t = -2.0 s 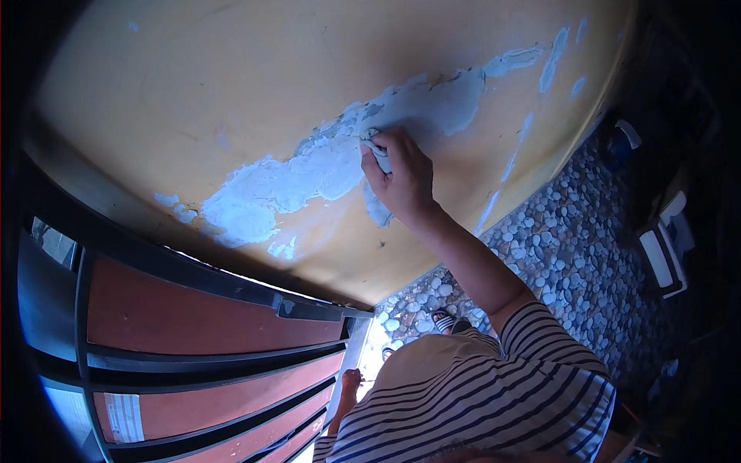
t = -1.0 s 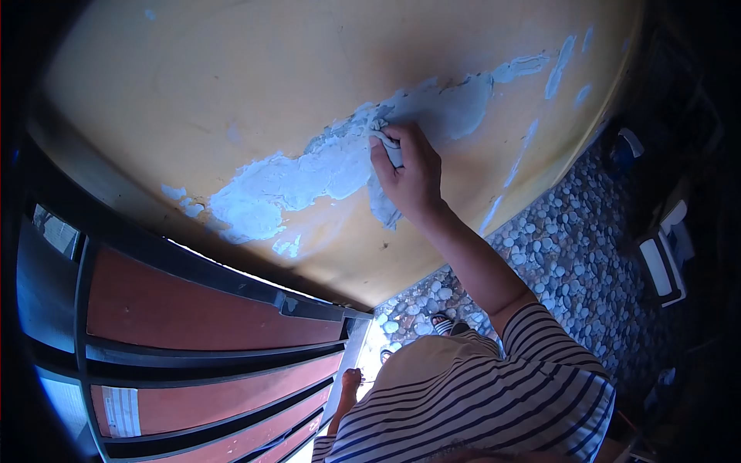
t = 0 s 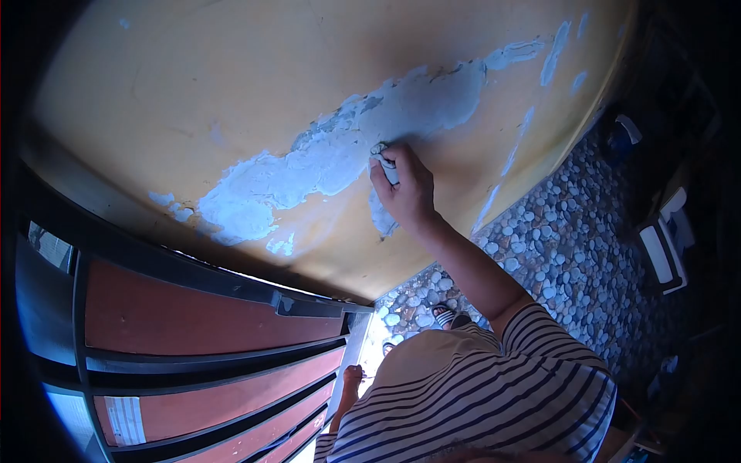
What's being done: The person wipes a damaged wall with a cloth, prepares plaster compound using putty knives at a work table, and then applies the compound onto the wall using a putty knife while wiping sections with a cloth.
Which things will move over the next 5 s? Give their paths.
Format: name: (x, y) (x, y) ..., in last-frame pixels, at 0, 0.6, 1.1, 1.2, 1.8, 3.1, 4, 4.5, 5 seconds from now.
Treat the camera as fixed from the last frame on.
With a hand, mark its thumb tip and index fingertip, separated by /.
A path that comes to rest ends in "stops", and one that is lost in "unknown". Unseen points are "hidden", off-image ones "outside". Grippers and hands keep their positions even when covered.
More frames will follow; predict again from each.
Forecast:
crumpled whitish cloth: (383, 192) (388, 201) (378, 196) (385, 200) (387, 202) (419, 213) (409, 218) (405, 210) (378, 200)
left hand: (362, 365)/(361, 368) (360, 360)/(358, 364) (358, 363)/(359, 368) (356, 362)/(358, 367) (358, 361)/(359, 367) (365, 342)/(366, 344) (415, 235)/(404, 220) (398, 200)/(390, 202) (363, 189)/(353, 190)
right hand: (373, 164)/(384, 158) (378, 171)/(389, 165) (374, 166)/(384, 159) (380, 171)/(390, 166) (381, 166)/(391, 160) (417, 186)/(421, 182) (407, 225)/(409, 207) (434, 229)/(428, 203) (502, 261)/(499, 250)

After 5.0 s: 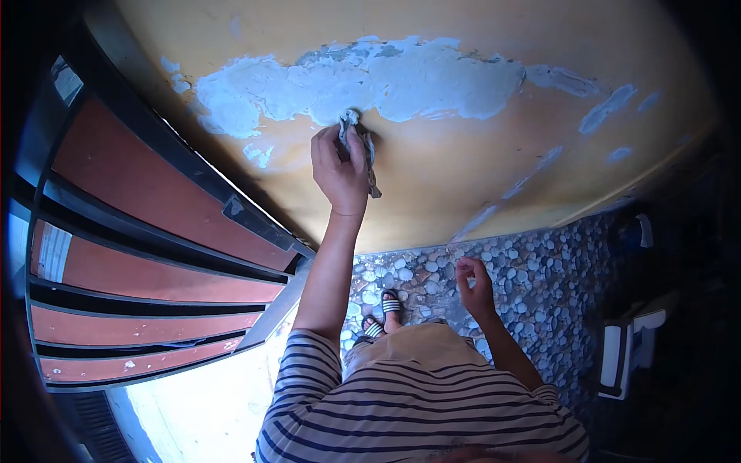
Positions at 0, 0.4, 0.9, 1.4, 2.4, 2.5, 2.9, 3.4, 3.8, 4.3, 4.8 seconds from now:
crumpled whitish cloth: (361, 148) (397, 205) (348, 378) (413, 453) (532, 460) (541, 452) (563, 416) (552, 419) (556, 416) (563, 415) (562, 415)
left hand: (352, 132)/(342, 128) (391, 184)/(385, 180) (329, 372)/(327, 375) outside outside (546, 458)/(547, 456) (571, 417)/(573, 414) (566, 417)/(568, 411) (565, 414)/(567, 409) (572, 414)/(574, 410) (573, 412)/(574, 407)
right hand: (460, 272)/(462, 260) (479, 304)/(482, 296) (478, 293)/(480, 287) (428, 306)/(426, 300) (441, 421)/(440, 415) (442, 439)/(439, 433) outside outside outside outside outside

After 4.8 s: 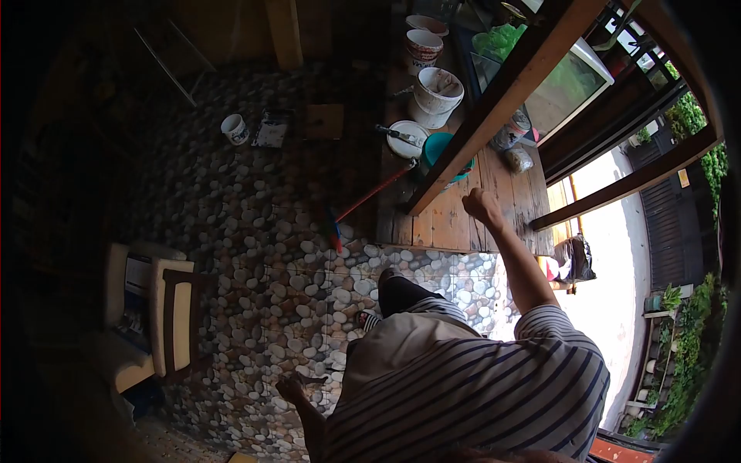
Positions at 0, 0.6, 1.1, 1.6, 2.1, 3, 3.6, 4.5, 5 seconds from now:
crumpled whitish cloth: (306, 379) (281, 382) (201, 261) (289, 144) (318, 125) (337, 129) (345, 119) stops
putty knife with plaster-speckled handle: (402, 91) (402, 91) (402, 91) (402, 91) (402, 91) (412, 86) (395, 107) (401, 131) (403, 130)
putty knife with black handle: (397, 134) (397, 134) (408, 136) (405, 139) (403, 145) (397, 136) (382, 132) (389, 133) (389, 130)
left hand: (285, 374)/(282, 378) (267, 371)/(264, 376) (196, 258)/(192, 255) (292, 122)/(294, 121) (341, 103)/(342, 117) (367, 127)/(373, 133) (378, 122)/(376, 130) stops
right hand: (463, 202)/(475, 205) (365, 124)/(381, 127) (387, 123)/(404, 135) (393, 131)/(405, 146) (391, 141)/(395, 153) (393, 84)/(405, 85) (381, 99)/(396, 104) (389, 121)/(393, 128) (394, 122)/(397, 131)

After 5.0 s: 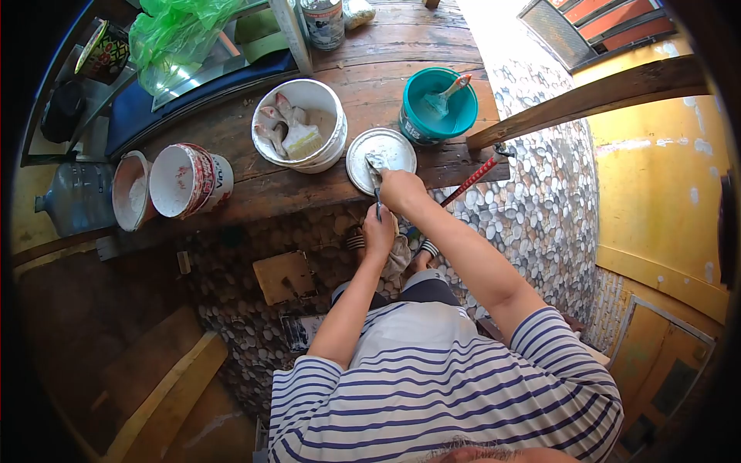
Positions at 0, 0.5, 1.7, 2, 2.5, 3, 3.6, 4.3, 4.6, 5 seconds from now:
putty knife with plaster-speckled handle: (376, 171) (378, 168) (404, 166) (398, 182) (415, 171) (399, 178) (403, 173) (400, 186) (406, 180) (408, 183)
left hand: (383, 204)/(384, 204) (386, 205)/(385, 204) (389, 221)/(379, 208) (384, 208)/(374, 199) (384, 211)/(375, 203) (388, 206)/(382, 200) (388, 209)/(380, 200) (383, 208)/(380, 205) (378, 202)/(377, 199) (384, 209)/(381, 205)
right hand: (384, 188)/(388, 180) (388, 185)/(389, 182) (418, 187)/(420, 173) (412, 203)/(411, 189) (426, 189)/(427, 172) (417, 209)/(413, 189) (420, 203)/(416, 183) (414, 199)/(411, 187) (421, 194)/(418, 187) (426, 196)/(421, 188)

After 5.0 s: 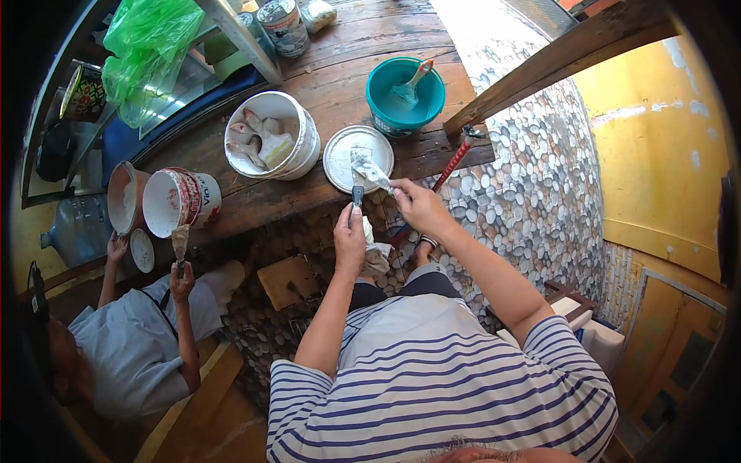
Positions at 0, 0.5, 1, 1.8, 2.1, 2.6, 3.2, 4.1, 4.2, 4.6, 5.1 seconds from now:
crumpled whitish cloth: (374, 251) (372, 250) (361, 252) (375, 254) (370, 250) (377, 239) (364, 255) (627, 182) (633, 177) (638, 123) (633, 90)
putty knife with plaster-speckled handle: (380, 178) (385, 194) (405, 181) (393, 177) (403, 181) (437, 194) (571, 227) (648, 201) (654, 189) (658, 164) (654, 121)
putty knife with black handle: (358, 188) (353, 184) (346, 184) (364, 189) (355, 183) (358, 174) (364, 173) (364, 173) (364, 173) hidden hidden
left hand: (358, 207)/(357, 203) (351, 207)/(353, 204) (344, 207)/(343, 203) (359, 210)/(359, 207) (353, 206)/(352, 203) (356, 198)/(362, 199) (334, 228)/(349, 232) (628, 166)/(629, 163) (634, 161)/(635, 157) (639, 113)/(638, 109) (632, 82)/(630, 77)
right hand: (397, 189)/(393, 182) (402, 207)/(399, 199) (415, 195)/(414, 181) (408, 180)/(401, 189) (418, 184)/(419, 200) (457, 213)/(454, 218) (573, 247)/(565, 244) (646, 220)/(645, 216) (653, 203)/(656, 199) (657, 174)/(660, 171) (655, 129)/(656, 126)

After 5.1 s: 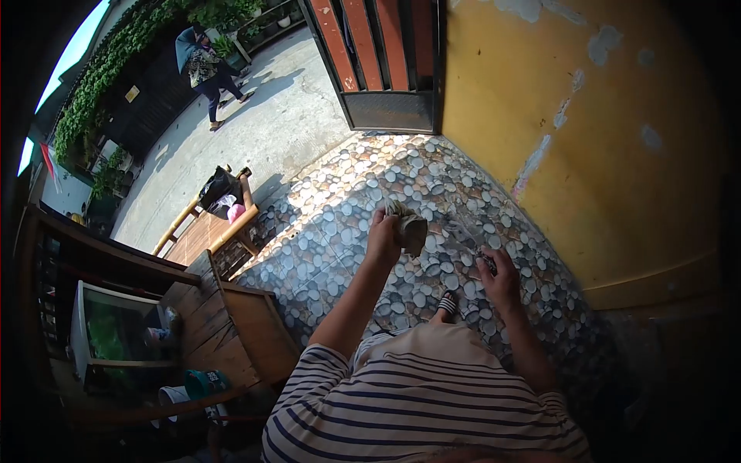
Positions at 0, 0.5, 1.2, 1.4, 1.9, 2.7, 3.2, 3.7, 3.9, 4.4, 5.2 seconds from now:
crumpled whitish cloth: (408, 228) (452, 170) (419, 98) (419, 104) (422, 77) (444, 58) stops
putty knife with plaster-speckled handle: (475, 245) (472, 179) (492, 110) (508, 81) (517, 19) (517, 15) (508, 13) (513, 16) (510, 15) stops
left hand: (396, 217)/(396, 206) (449, 169)/(452, 160) (411, 88)/(412, 85) (411, 96)/(413, 93) (416, 70)/(418, 68) (440, 53)/(443, 51) stops
right hand: (479, 260)/(484, 250) (487, 187)/(488, 177) (493, 121)/(495, 124) (508, 91)/(509, 94) (524, 25)/(525, 22) (522, 19)/(524, 15) (514, 17)/(516, 14) (516, 20)/(518, 17) (514, 19)/(517, 16) stops

